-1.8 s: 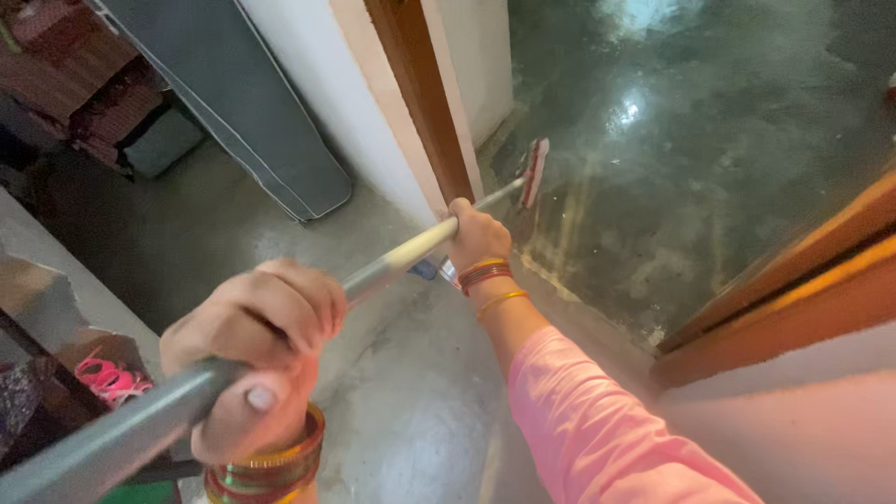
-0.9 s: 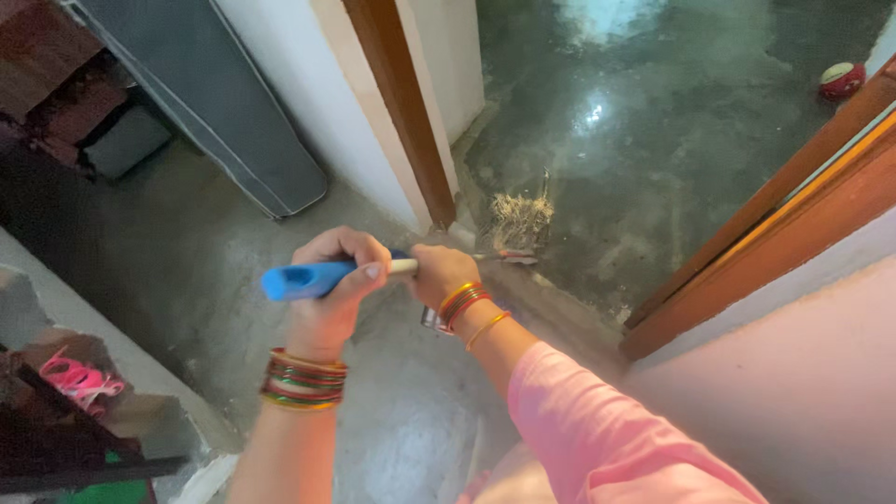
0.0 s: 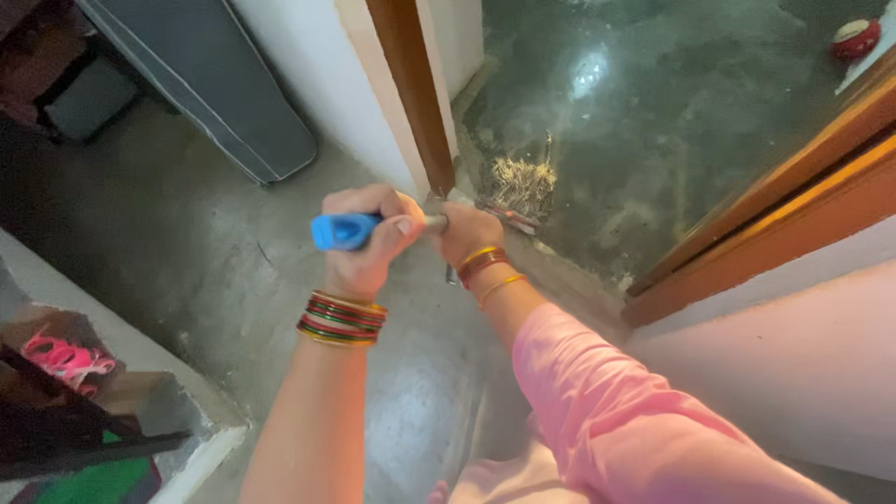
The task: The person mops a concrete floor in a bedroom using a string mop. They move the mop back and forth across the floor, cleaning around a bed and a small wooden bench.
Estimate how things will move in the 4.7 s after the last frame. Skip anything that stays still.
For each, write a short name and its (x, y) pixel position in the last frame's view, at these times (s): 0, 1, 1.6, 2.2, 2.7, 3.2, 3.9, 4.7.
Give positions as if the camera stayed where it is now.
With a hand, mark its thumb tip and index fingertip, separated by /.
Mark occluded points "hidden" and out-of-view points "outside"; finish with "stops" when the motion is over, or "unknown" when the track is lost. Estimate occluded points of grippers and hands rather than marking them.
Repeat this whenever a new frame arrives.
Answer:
string mop with blue-tipped handle: (483, 209) (545, 235) (474, 201) (487, 225) (498, 215) (493, 191) (470, 40) (481, 96)
left hand: (414, 224)/(395, 240) (427, 198)/(400, 217) (428, 257)/(421, 262) (382, 227)/(387, 247) (394, 272)/(392, 282) (399, 173)/(389, 190) (431, 106)/(408, 106) (443, 95)/(439, 123)
right hand: (431, 228)/(440, 223) (476, 242)/(483, 235) (432, 247)/(434, 241) (435, 247)/(438, 244) (450, 253)/(448, 250) (439, 221)/(444, 220) (452, 106)/(453, 99) (445, 147)/(454, 146)

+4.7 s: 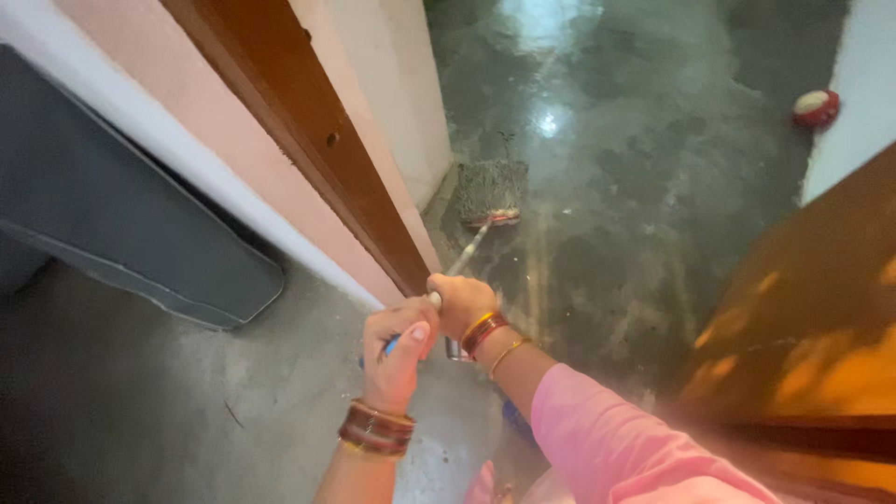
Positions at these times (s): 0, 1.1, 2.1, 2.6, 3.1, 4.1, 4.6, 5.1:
string mop with blue-tipped handle: (461, 262) (543, 120) (533, 104) (529, 107) (592, 115) (558, 154) (461, 203) (478, 224)
left hand: (420, 334)/(420, 351) (541, 161)/(536, 164) (490, 124)/(487, 138) (479, 116)/(473, 123) (582, 142)/(577, 146) (511, 166)/(512, 181) (290, 92)/(304, 126) (375, 230)/(372, 254)
right hand: (425, 305)/(435, 298) (527, 173)/(525, 165) (492, 157)/(495, 144) (480, 153)/(483, 149) (569, 152)/(567, 150) (512, 195)/(516, 190) (363, 193)/(390, 202) (421, 255)/(427, 244)

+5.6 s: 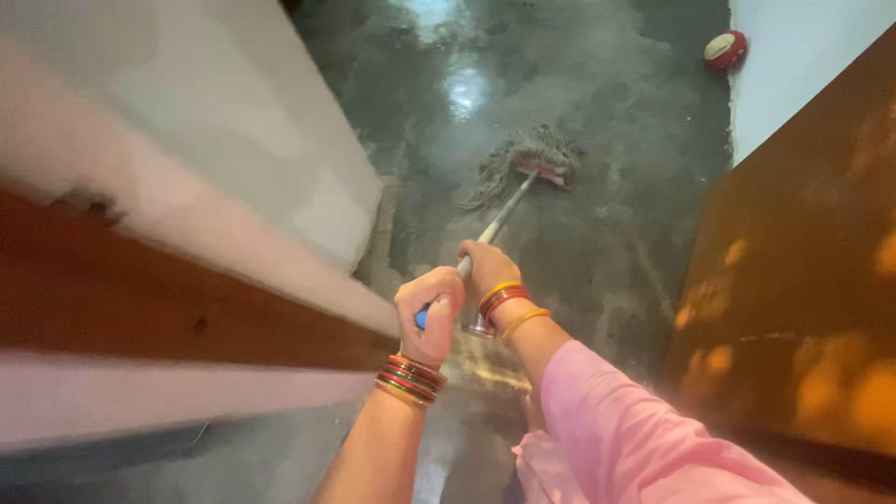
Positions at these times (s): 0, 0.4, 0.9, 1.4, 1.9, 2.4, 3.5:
string mop with blue-tipped handle: (489, 234) (550, 150) (537, 174) (425, 316) (437, 320) (603, 159) (456, 278)
left hand: (447, 296)/(447, 306) (535, 190)/(534, 196) (504, 219)/(506, 237) (211, 309)/(218, 345) (301, 405)/(310, 425) (582, 203)/(581, 210) (407, 367)/(408, 385)
right hand: (461, 270)/(462, 256) (526, 191)/(522, 188) (503, 229)/(506, 215) (337, 309)/(349, 302) (389, 347)/(395, 330) (566, 189)/(561, 189) (414, 300)/(421, 290)

